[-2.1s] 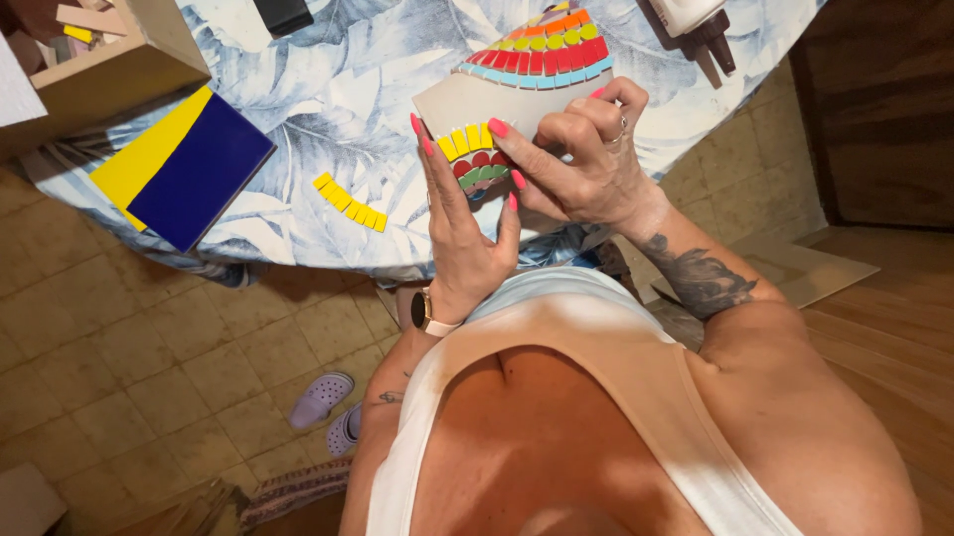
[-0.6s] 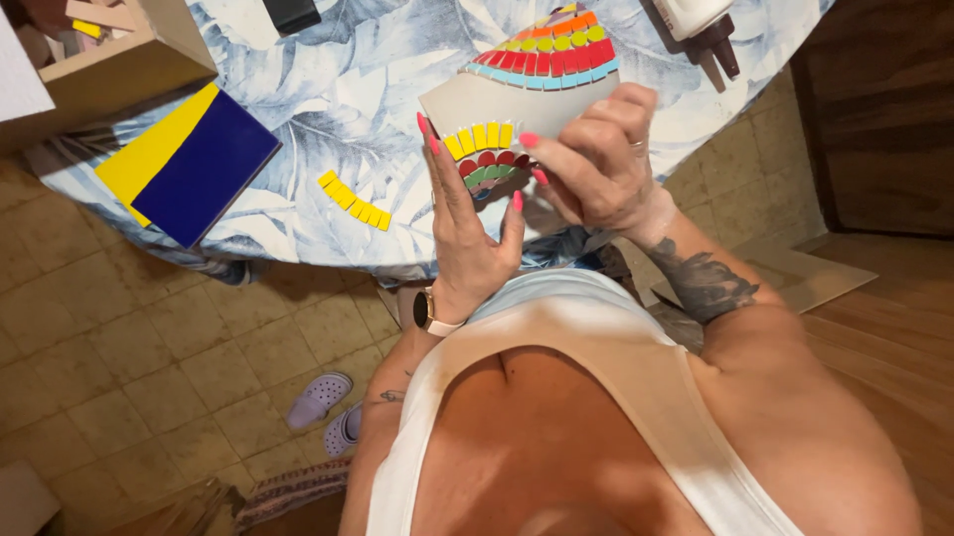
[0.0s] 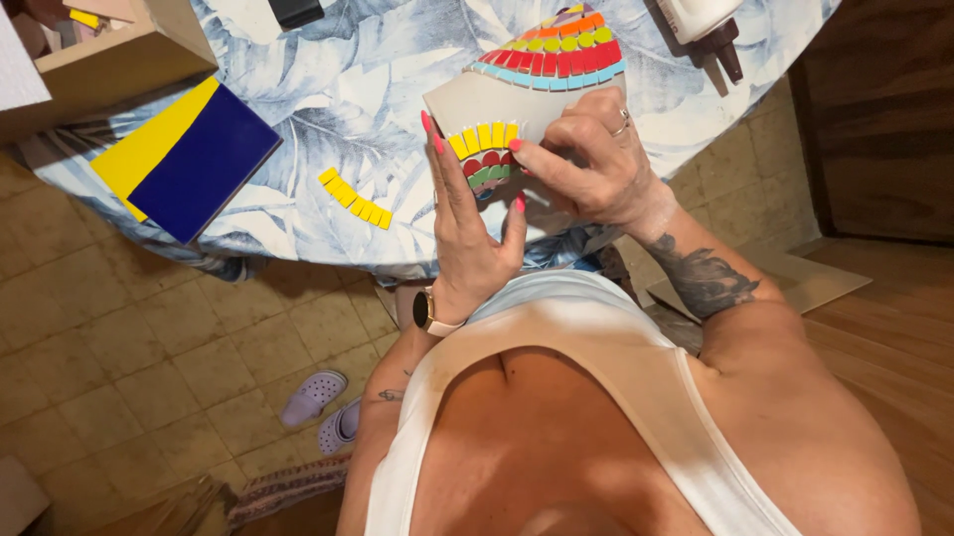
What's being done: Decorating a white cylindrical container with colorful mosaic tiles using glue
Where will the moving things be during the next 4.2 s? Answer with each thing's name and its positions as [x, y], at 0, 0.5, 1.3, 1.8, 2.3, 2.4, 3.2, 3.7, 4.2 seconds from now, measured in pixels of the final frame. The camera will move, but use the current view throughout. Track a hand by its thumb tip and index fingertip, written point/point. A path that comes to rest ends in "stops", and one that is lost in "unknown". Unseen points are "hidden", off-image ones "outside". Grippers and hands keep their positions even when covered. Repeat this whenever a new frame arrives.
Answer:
right hand: [524, 170]/[520, 145] [524, 174]/[519, 145] [542, 159]/[527, 141] [539, 161]/[525, 142] [536, 134]/[518, 116] [529, 128]/[514, 112] [518, 131]/[506, 119] [526, 159]/[506, 149] [523, 159]/[503, 147]

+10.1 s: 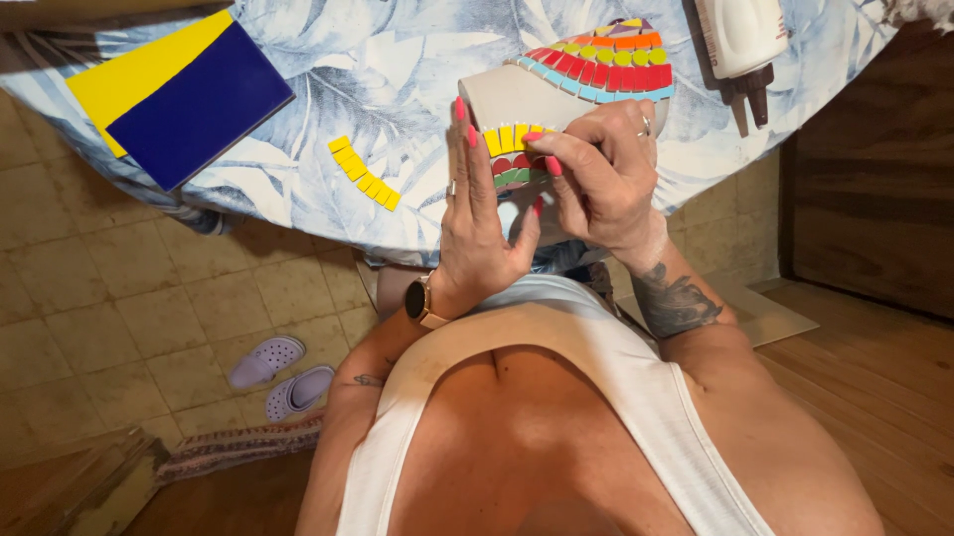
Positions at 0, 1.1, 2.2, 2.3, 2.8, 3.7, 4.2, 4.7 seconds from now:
right hand: [556, 153]/[534, 135] [556, 181]/[543, 161] [573, 183]/[557, 163] [572, 181]/[558, 163] [570, 176]/[557, 159] [573, 171]/[559, 151] [569, 166]/[555, 147] [592, 171]/[576, 143]

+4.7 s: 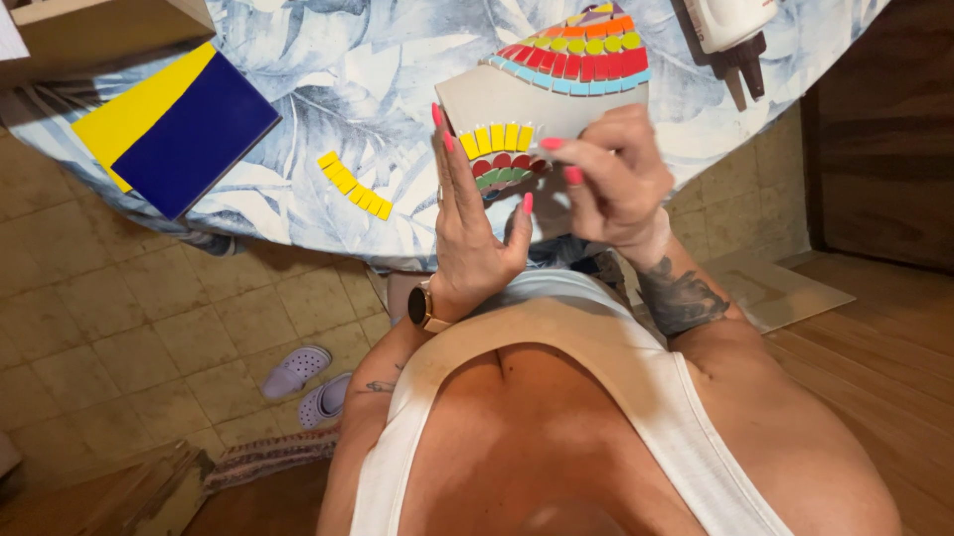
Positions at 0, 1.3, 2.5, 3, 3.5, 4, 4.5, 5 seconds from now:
white cylindrical container with mosaic tiles: [543, 104] [530, 113] [534, 99] [537, 102] [526, 98] [517, 78] [527, 77] [526, 75]
small yellow mosaic tile: [326, 159] [326, 159] [326, 159] [386, 142] [456, 121] [541, 97] [529, 122] [527, 122]
left hand: [523, 200]/[449, 141] [568, 217]/[449, 159] [536, 196]/[450, 125] [540, 204]/[460, 124] [542, 205]/[452, 125] [537, 176]/[445, 119] [543, 171]/[448, 117] [541, 169]/[447, 116]
right hand: [573, 168]/[555, 142] [601, 37]/[581, 26] [628, 19]/outside unknown

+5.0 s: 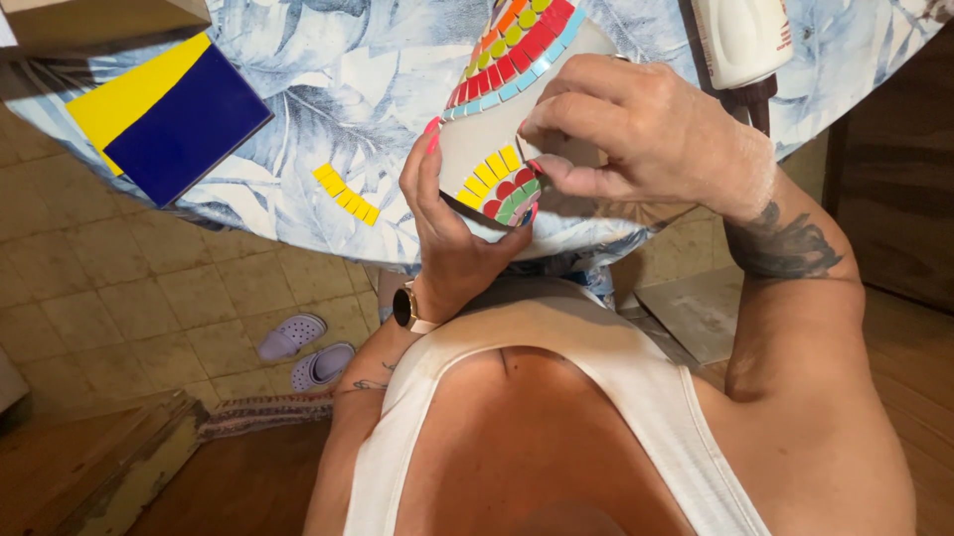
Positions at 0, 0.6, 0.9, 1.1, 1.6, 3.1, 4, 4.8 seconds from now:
right hand: [540, 159]/[537, 130] [537, 163]/[528, 130] [539, 159]/[536, 129] [542, 159]/[541, 125] [537, 158]/[535, 130] [535, 157]/[543, 129] [550, 178]/[541, 153] [560, 180]/[542, 160]

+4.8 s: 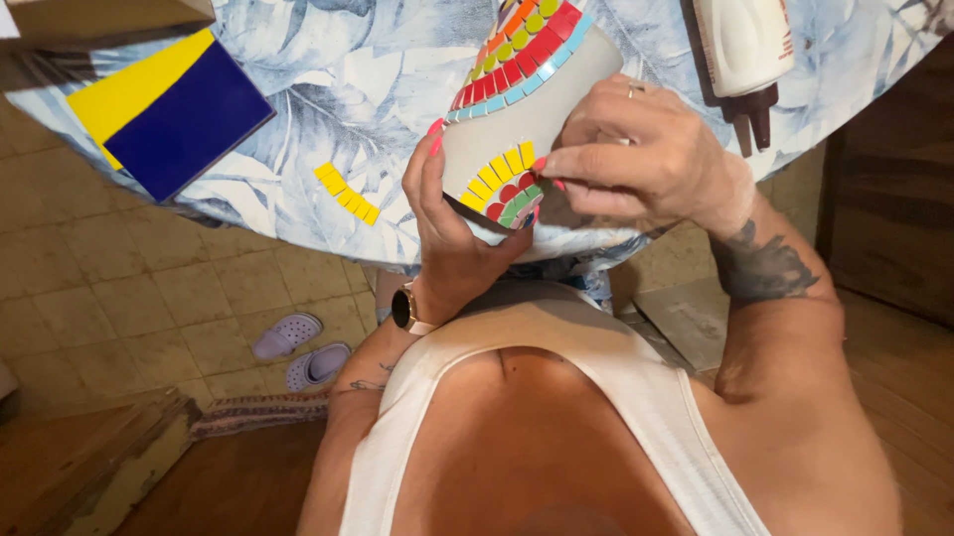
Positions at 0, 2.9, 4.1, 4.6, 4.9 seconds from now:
left hand: [533, 202]/[438, 147] [543, 227]/[434, 139] [542, 242]/[494, 141] [536, 239]/[499, 149] [537, 240]/[500, 147]
right hand: [561, 183]/[543, 163] outside [578, 226]/[554, 194] [575, 229]/[550, 202] [574, 230]/[549, 203]

